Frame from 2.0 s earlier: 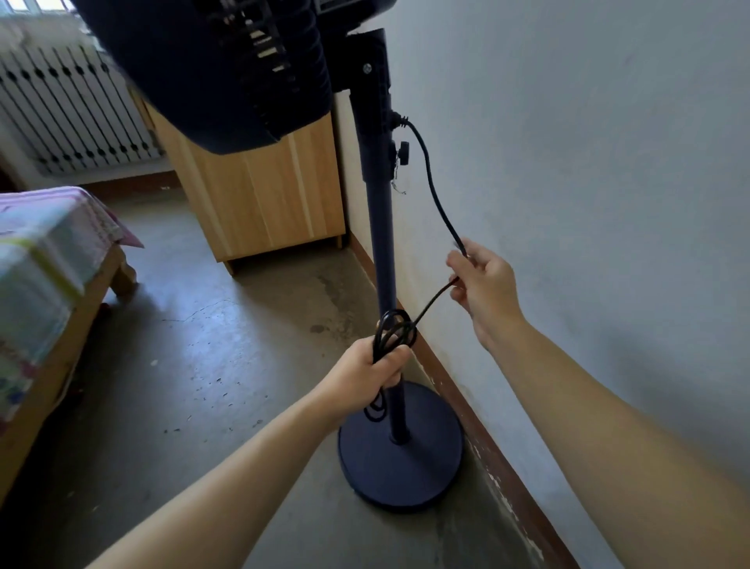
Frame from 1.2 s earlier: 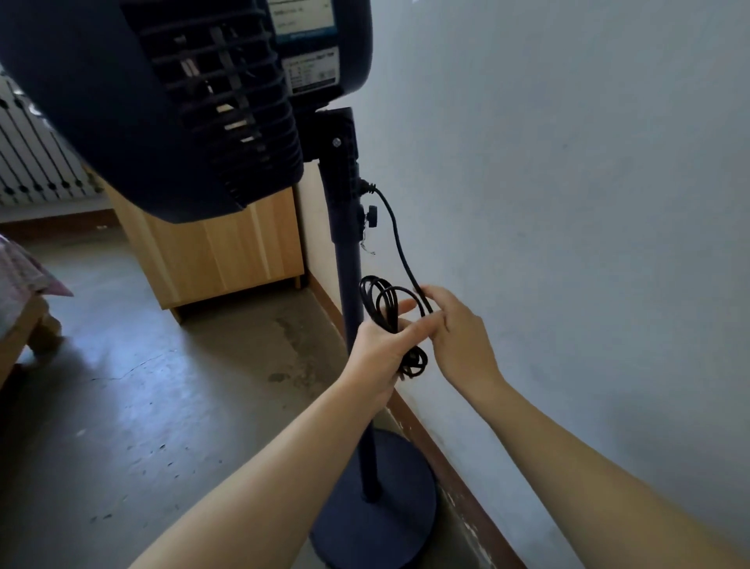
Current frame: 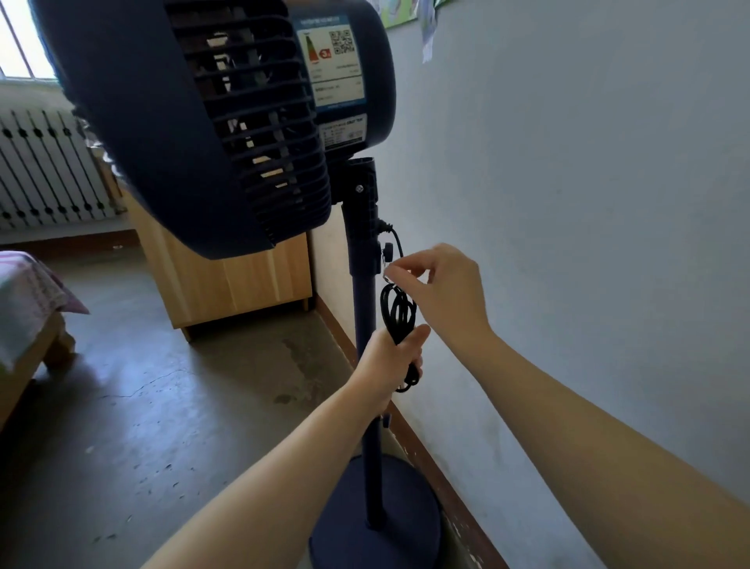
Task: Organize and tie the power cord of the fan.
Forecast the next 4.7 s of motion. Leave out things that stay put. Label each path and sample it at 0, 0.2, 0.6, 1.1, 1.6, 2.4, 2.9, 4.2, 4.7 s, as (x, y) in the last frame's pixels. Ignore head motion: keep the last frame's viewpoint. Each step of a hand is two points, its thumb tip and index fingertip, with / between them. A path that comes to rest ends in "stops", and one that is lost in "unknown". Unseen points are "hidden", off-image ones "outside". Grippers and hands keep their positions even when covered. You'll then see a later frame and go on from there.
thin silver twist tie: (387, 276) (382, 268) (414, 237) (448, 311) (425, 313) (431, 330) (425, 323) (366, 323) (374, 315)
left hand: (426, 323)/(427, 347) (432, 327)/(433, 350) (422, 326)/(421, 351) (427, 330)/(426, 335) (427, 334)/(431, 338) (427, 334)/(416, 342) (433, 334)/(435, 336) (419, 336)/(413, 338) (425, 352)/(403, 336)
right hand: (388, 264)/(389, 263) (375, 264)/(384, 264) (415, 234)/(413, 233) (446, 311)/(448, 318) (415, 319)/(416, 325) (439, 325)/(449, 339) (416, 322)/(411, 324) (398, 309)/(402, 329) (404, 306)/(401, 323)

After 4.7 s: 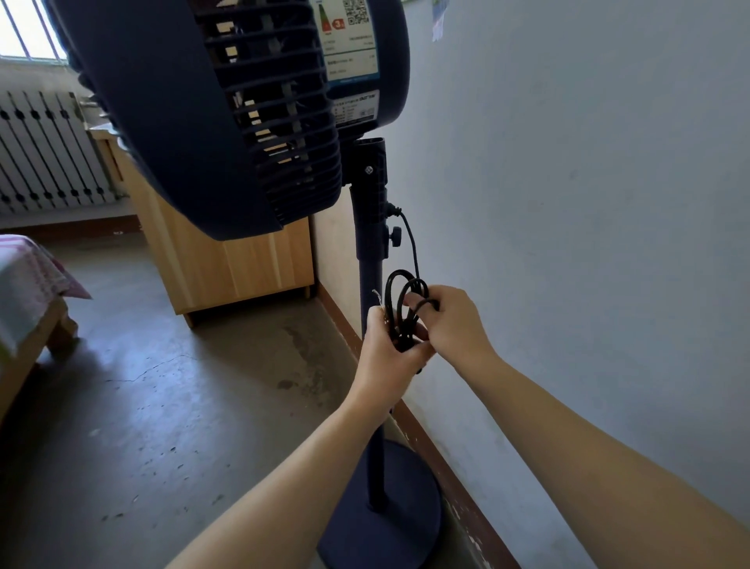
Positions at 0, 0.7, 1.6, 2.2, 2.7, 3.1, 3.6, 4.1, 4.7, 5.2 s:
black power cord: (405, 319) (398, 317) (395, 321) (399, 328) (404, 330) (396, 326) (391, 312) (392, 321) (383, 321) (370, 316)
thin silver twist tie: (379, 300) (417, 311) (410, 314) (411, 310) (415, 312) (406, 312) (404, 314) (400, 312) (395, 313) (370, 310)
left hand: (431, 337)/(409, 321) (408, 323)/(404, 317) (414, 323)/(421, 322) (384, 332)/(412, 327) (396, 326)/(409, 337) (363, 321)/(385, 323) (370, 313)/(388, 327) (382, 309)/(390, 327) (382, 324)/(391, 314) (378, 322)/(385, 317)
right hand: (410, 291)/(407, 308) (425, 300)/(413, 308) (402, 313)/(395, 314) (403, 312)/(399, 311) (402, 316)/(401, 316) (397, 314)/(395, 313) (392, 307)/(390, 310) (383, 312)/(384, 312) (389, 312)/(389, 311) (373, 305)/(361, 285)

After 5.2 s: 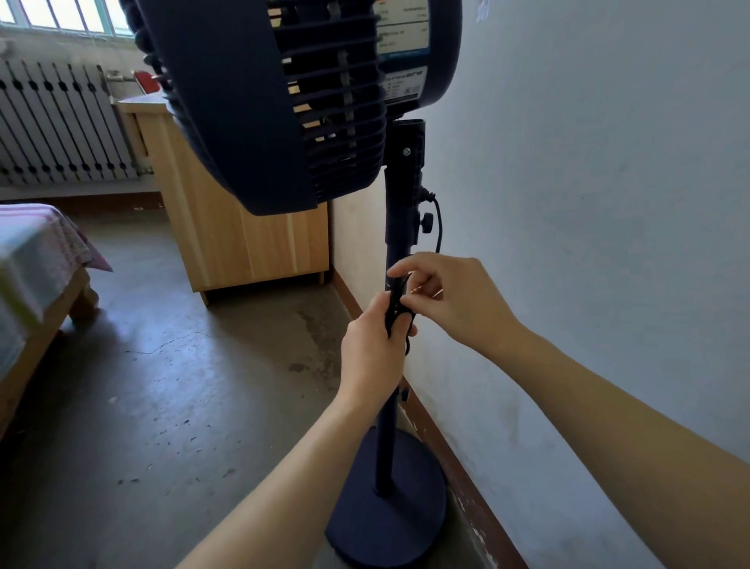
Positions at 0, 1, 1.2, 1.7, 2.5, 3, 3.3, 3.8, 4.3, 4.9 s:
black power cord: (398, 303) (418, 311) (423, 311) (426, 313) stops
thin silver twist tie: (400, 297) (412, 307) (416, 310) (430, 312) (439, 321) (438, 315) (438, 318) (449, 316) (443, 313) (437, 328)
left hand: (405, 309)/(414, 304) (429, 320)/(438, 327) (432, 322)/(444, 321) (422, 302)/(446, 319) (430, 310)/(442, 327) (430, 307)/(447, 309) (430, 312)/(444, 314) (438, 310)/(461, 330) (428, 311)/(446, 324) (434, 309)/(454, 330)
right hand: (403, 292)/(391, 271) (420, 302)/(417, 308) (424, 303)/(420, 311) (440, 304)/(436, 308) (442, 318)/(440, 317) (435, 315)/(439, 327) (430, 319)/(434, 319) (451, 308)/(459, 306) (437, 314)/(437, 320) (443, 325)/(440, 327)

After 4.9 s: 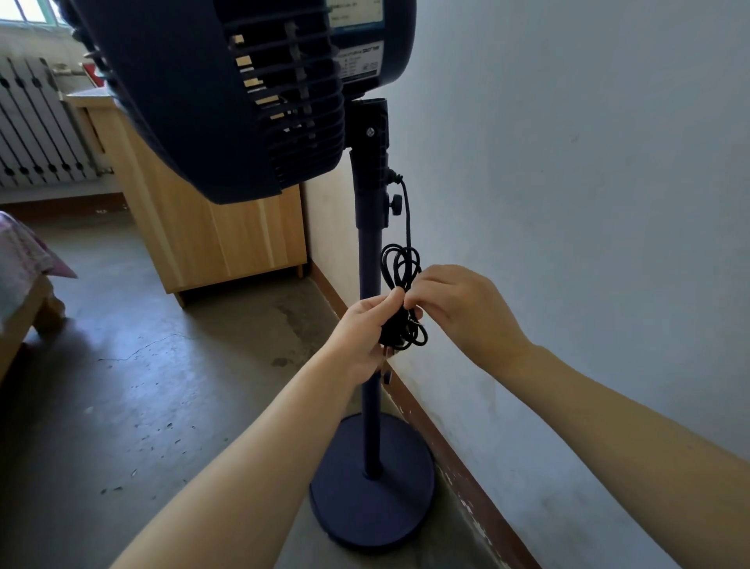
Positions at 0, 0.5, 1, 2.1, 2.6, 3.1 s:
black power cord: (402, 296) (399, 296) (393, 296) (386, 288) (390, 280) (392, 283)
thin silver twist tie: (409, 306) (407, 302) (402, 301) (387, 291) (389, 283) (391, 286)
left hand: (405, 288)/(425, 306) (400, 290)/(417, 301) (392, 288)/(410, 307) (372, 292)/(377, 284) (366, 305)/(371, 295) (362, 306)/(370, 299)
right hand: (414, 302)/(411, 305) (403, 300)/(409, 295) (401, 300)/(403, 300) (393, 262)/(393, 259) (397, 273)/(397, 259) (407, 281)/(400, 257)

